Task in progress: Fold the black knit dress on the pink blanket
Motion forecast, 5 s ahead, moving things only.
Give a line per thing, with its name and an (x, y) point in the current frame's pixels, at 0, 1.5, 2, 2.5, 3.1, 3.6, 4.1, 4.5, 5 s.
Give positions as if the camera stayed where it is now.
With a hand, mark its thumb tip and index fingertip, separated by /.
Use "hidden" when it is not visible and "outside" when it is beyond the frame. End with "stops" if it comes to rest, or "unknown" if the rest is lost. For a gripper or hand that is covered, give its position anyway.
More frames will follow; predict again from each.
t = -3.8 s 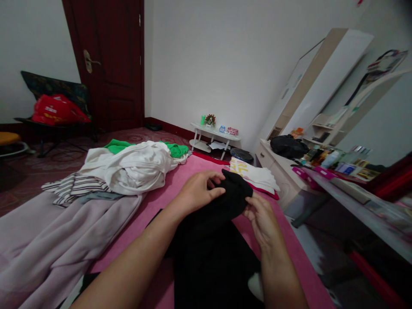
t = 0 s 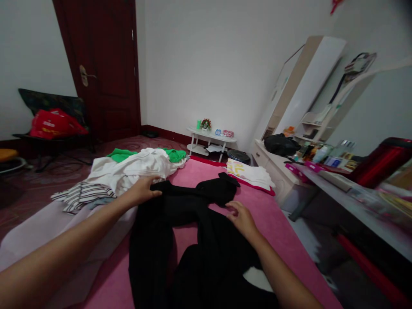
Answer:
black knit dress: (209, 245) hidden (209, 250) (216, 218) (212, 232) (214, 233) (208, 240) (205, 230) (204, 228)
right hand: (230, 214)/(226, 205) (249, 228)/(240, 204) (289, 211)/(291, 213) (267, 174)/(274, 166) (244, 248)/(242, 228) (257, 258)/(251, 254) (269, 279)/(259, 272) (237, 190)/(245, 180) (235, 191)/(239, 191)

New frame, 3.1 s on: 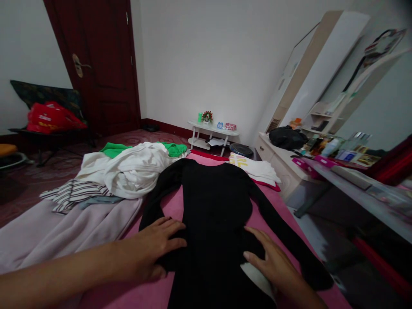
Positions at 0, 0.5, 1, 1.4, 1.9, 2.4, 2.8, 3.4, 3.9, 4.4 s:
black knit dress: (214, 232) (217, 235) (209, 247) (207, 229) (206, 226) (217, 216) (206, 223) (207, 221) (209, 220) (215, 227)
left hand: (159, 274)/(189, 243) (171, 259)/(183, 258) (139, 269)/(153, 258) (191, 178)/(191, 164) (191, 178)/(185, 174) (210, 166)/(207, 148) (188, 189)/(195, 185) (163, 202)/(172, 199) (158, 133)/(159, 132) (165, 222)/(189, 219)
right hand: (249, 251)/(246, 228) (265, 265)/(257, 259) (280, 293)/(267, 282) (241, 187)/(250, 176) (239, 188)/(243, 188) (253, 170)/(261, 163) (239, 206)/(241, 197) (241, 205)/(242, 197) (242, 204)/(242, 198) (242, 212)/(238, 201)

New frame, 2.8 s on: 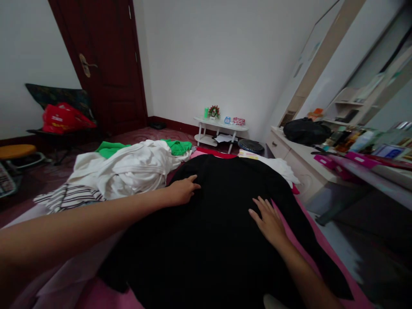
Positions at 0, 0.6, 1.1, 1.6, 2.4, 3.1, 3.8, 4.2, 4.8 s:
black knit dress: (212, 232) (213, 232) (216, 229) (222, 239) (227, 246) (222, 276) (230, 230) stops
left hand: (192, 192)/(200, 186) (163, 208)/(173, 204) (157, 129)/(158, 128) (166, 230)/(193, 227) (153, 248)/(173, 256) outside (219, 199)/(217, 187) stops
right hand: (251, 211)/(253, 200) (253, 210)/(254, 201) (254, 210)/(254, 201) (255, 219)/(250, 205) outside/(299, 301) outside (269, 192)/(268, 184) (281, 187)/(282, 190) (285, 194)/(285, 193)

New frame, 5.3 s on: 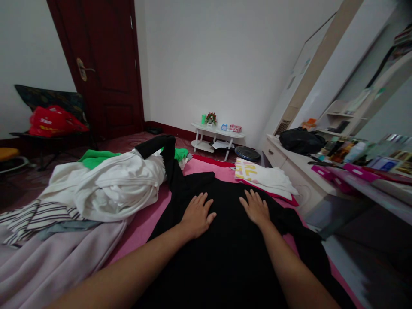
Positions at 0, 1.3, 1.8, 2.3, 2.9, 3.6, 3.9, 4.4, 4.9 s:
black knit dress: (222, 249) (211, 251) (210, 248) (214, 259) (214, 259) (214, 259) (214, 259) (200, 261) (200, 290)
left hand: (216, 214)/(213, 201) (196, 184)/(192, 177) (200, 176)/(199, 177) (218, 193)/(213, 183) (211, 211)/(208, 197) (204, 231)/(203, 212) (190, 209)/(195, 194) (154, 144)/(153, 140) (217, 289)/(234, 241)

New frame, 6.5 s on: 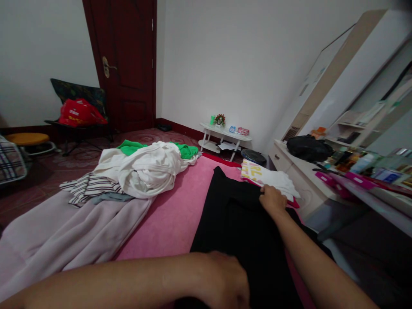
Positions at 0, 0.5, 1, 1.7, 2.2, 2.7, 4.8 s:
black knit dress: (245, 240) (242, 234) (235, 234) (228, 266) (238, 255) stops
left hand: (248, 287)/(234, 287) (224, 219)/(224, 218) (222, 217)/(231, 215) (213, 210)/(227, 206) (219, 214)/(227, 205) (232, 205)/(227, 193) (228, 205)/(230, 200)
right hand: (264, 195)/(262, 192) (248, 191)/(252, 192) (223, 187)/(221, 182) (230, 213)/(223, 201) outside/(199, 302) outside (279, 224)/(270, 216)

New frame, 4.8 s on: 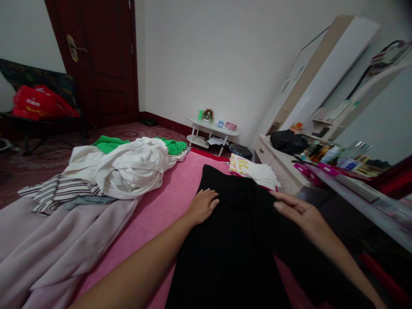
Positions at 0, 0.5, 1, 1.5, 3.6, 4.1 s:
black knit dress: (225, 245) (224, 242) (228, 245) (227, 232) (240, 266) (227, 253)
left hand: (217, 199)/(219, 193) (207, 190)/(206, 180) (207, 194)/(209, 183) (213, 184)/(208, 174) (229, 213)/(243, 206) (222, 211)/(223, 196)
right hand: (265, 213)/(256, 207) outside/(191, 302) outside (211, 267)/(201, 265) (277, 204)/(277, 174) outside/(284, 277)

